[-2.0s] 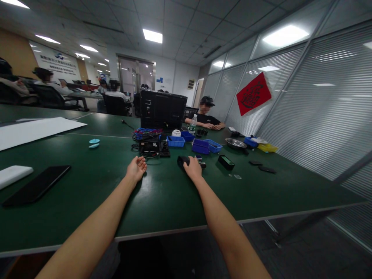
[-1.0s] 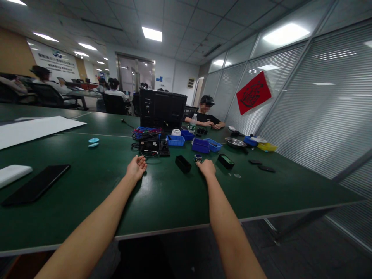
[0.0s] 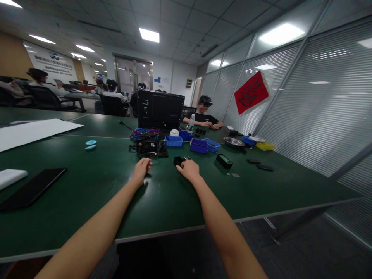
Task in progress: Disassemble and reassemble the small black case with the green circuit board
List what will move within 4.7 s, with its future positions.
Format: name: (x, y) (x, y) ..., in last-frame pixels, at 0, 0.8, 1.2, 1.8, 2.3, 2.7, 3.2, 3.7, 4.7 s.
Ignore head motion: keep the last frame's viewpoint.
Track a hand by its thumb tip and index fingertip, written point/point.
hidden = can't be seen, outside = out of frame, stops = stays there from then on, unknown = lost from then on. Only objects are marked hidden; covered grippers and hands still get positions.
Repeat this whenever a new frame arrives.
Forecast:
small black case: (179, 162) (181, 171) (179, 171) (179, 174) (174, 169) (174, 171) (174, 171) (174, 170) (186, 163)
green circuit board: (186, 160) (185, 162) (186, 162) (186, 162) (180, 156) (176, 161) (174, 165) (174, 167) (186, 160)
left hand: (150, 160)/(151, 161) (182, 179)/(183, 173) (178, 177)/(175, 162) (176, 178)/(174, 168) (171, 174)/(169, 165) (171, 174)/(168, 165) (171, 174)/(168, 165) (171, 174)/(168, 165) (168, 170)/(166, 163)
right hand: (177, 165)/(182, 169) (187, 165)/(192, 161) (188, 167)/(191, 162) (188, 167)/(190, 162) (184, 162)/(184, 155) (181, 167)/(180, 160) (179, 170)/(177, 163) (180, 170)/(179, 163) (188, 164)/(192, 160)

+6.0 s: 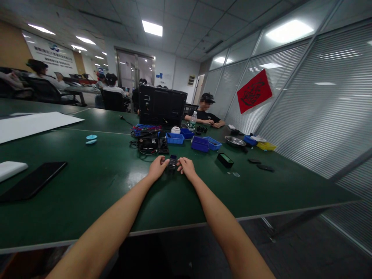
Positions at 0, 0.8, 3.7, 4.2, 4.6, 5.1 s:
small black case: (172, 164) (166, 160) (107, 156) stops
left hand: (168, 161)/(166, 157) (166, 170)/(159, 155) unknown

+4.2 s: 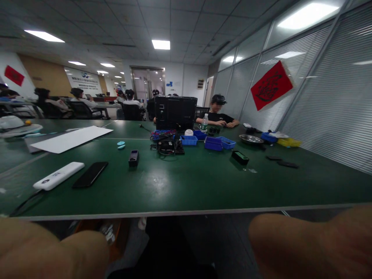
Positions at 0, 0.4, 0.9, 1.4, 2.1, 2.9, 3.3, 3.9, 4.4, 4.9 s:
small black case: (134, 158) (134, 158) (134, 157) (124, 158) (169, 159) (197, 159) (202, 158) (205, 158) (209, 151) (193, 165)

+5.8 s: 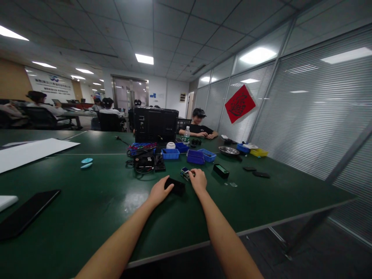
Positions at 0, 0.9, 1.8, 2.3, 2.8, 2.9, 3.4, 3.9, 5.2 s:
green circuit board: (187, 173) (193, 172) (188, 174) (184, 168) (177, 173) (176, 174) (175, 178) (175, 179) (174, 182)
right hand: (189, 173)/(190, 172) (193, 176)/(195, 172) (190, 177)/(193, 172) (188, 172)/(189, 170) (183, 177)/(182, 173) (182, 178)/(182, 173) (181, 182)/(180, 176) (180, 184)/(179, 177) (181, 181)/(180, 178)

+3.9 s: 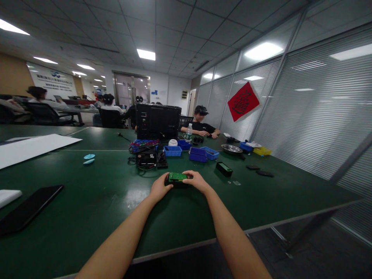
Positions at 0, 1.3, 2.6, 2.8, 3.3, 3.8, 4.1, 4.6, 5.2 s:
small black case: (177, 183) (177, 184) (192, 173) (190, 173) (173, 176) (168, 175) (167, 176) (160, 177) (126, 178)
green circuit board: (178, 177) (177, 180) (191, 171) hidden hidden hidden hidden hidden hidden
left hand: (171, 186)/(170, 173) (172, 187)/(170, 172) (170, 183)/(168, 173) (169, 183)/(168, 173) (164, 184)/(167, 172) (169, 177)/(165, 172) (169, 183)/(163, 171) (162, 184)/(159, 176) (129, 183)/(121, 175)
right hand: (183, 182)/(182, 174) (184, 179)/(182, 175) (193, 178)/(195, 171) (193, 177)/(194, 169) (177, 177)/(175, 171) (175, 180)/(170, 177) (177, 179)/(173, 178) (182, 177)/(179, 175) (183, 175)/(181, 174)

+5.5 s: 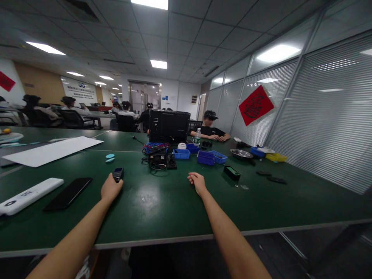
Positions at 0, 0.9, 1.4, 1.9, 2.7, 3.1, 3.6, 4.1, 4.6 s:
small black case: (118, 175) (132, 178) (172, 178) (188, 177) (199, 174) (206, 166) (185, 177) stops
left hand: (122, 179)/(115, 175) (134, 182)/(127, 174) (174, 184)/(166, 174) (183, 187)/(181, 174) (182, 186)/(182, 177) (182, 186)/(182, 177) (178, 183)/(178, 174) (174, 180)/(174, 173) (179, 176)/(178, 173)
right hand: (191, 176)/(189, 174) (190, 177)/(187, 176) (190, 177)/(187, 176) (186, 178)/(191, 172) (198, 179)/(203, 176) (203, 170)/(209, 166) (189, 178)/(190, 175) (192, 174)/(191, 180) (188, 178)/(189, 183)

